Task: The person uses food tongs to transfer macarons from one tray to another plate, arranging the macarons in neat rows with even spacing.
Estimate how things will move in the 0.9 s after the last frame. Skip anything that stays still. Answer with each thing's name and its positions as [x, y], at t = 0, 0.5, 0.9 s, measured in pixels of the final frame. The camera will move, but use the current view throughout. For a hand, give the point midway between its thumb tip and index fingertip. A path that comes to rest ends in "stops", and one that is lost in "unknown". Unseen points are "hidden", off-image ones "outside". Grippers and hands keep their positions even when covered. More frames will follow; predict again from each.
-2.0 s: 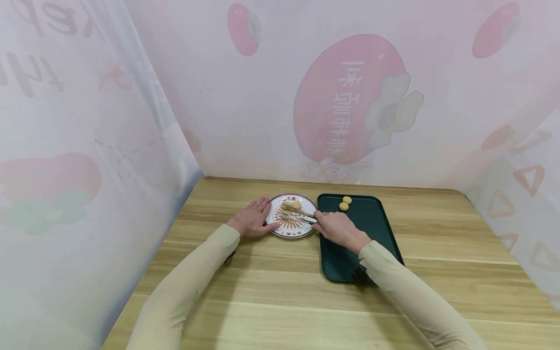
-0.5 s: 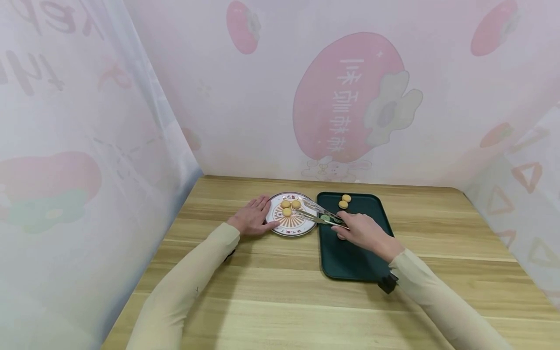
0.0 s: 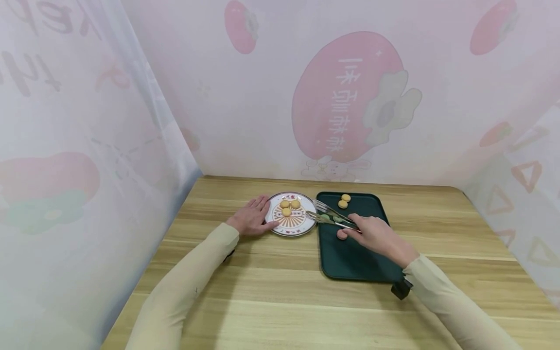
metal food tongs: [333, 217] [341, 222] [349, 229]
right hand: [338, 229] [346, 234] [353, 239]

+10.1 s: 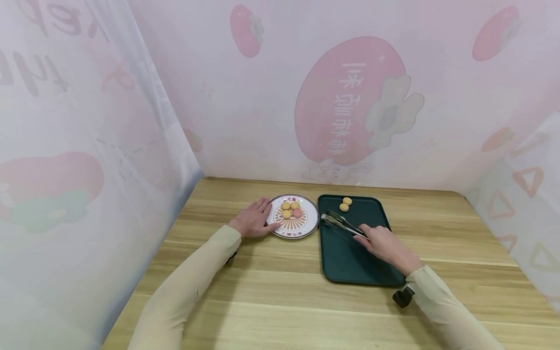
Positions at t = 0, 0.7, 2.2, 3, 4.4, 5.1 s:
metal food tongs: [346, 225] [343, 219] [311, 221] [307, 220] [335, 221] [351, 223]
green macaron: [327, 220] [325, 214] [295, 219] [290, 220] stops
right hand: [349, 238] [347, 233] [317, 231] [312, 231] [338, 233] [355, 234]

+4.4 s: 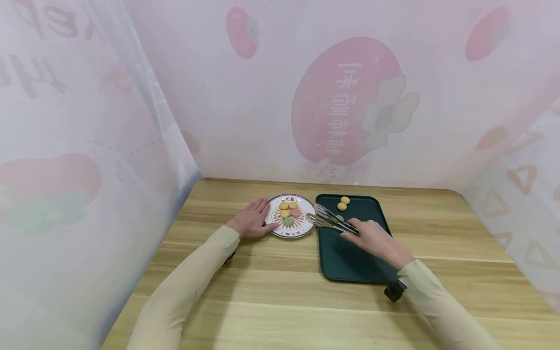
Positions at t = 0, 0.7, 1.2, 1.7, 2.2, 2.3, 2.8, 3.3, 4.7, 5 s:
metal food tongs: [333, 220] [349, 222] [355, 222] [356, 223] [356, 223] [356, 223] [354, 221] [347, 219] [317, 220] [315, 221]
green macaron: [339, 219] [339, 219] [339, 219] [339, 219] [339, 218] [339, 218] [336, 215] [331, 212] [301, 217] [300, 217]
right hand: [336, 232] [352, 233] [357, 233] [359, 234] [357, 235] [357, 235] [357, 234] [351, 232] [320, 233] [318, 233]

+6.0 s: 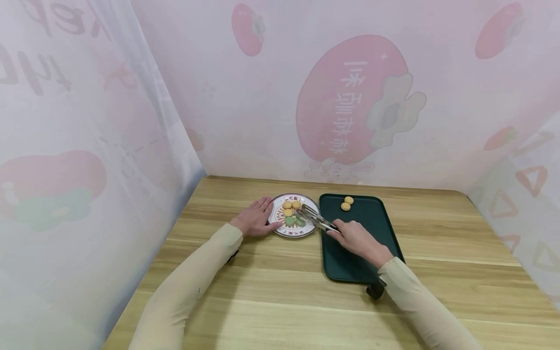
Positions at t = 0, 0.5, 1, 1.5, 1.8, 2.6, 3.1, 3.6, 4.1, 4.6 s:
metal food tongs: [318, 218] [328, 219] [342, 213] [350, 213] [356, 210] [360, 211] [360, 212] [353, 207] [340, 214] [331, 223]
yellow macaron: [346, 206] [346, 206] [346, 206] [346, 206] [346, 206] [346, 206] [347, 205] [339, 201] [325, 208] [315, 216]
right hand: [323, 232] [332, 232] [345, 227] [352, 225] [357, 223] [362, 224] [362, 224] [355, 223] [344, 229] [336, 238]

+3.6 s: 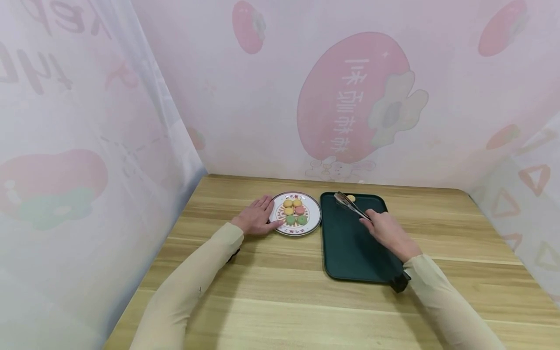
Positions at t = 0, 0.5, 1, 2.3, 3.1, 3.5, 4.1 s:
metal food tongs: [353, 206] [340, 213] [332, 222] [321, 229] [331, 226] [339, 216] [350, 213]
yellow macaron: [339, 199] [326, 206] [316, 215] [302, 224] stops
right hand: [356, 221] [345, 228] [337, 236] [331, 242] [340, 239] [347, 231] [355, 228]

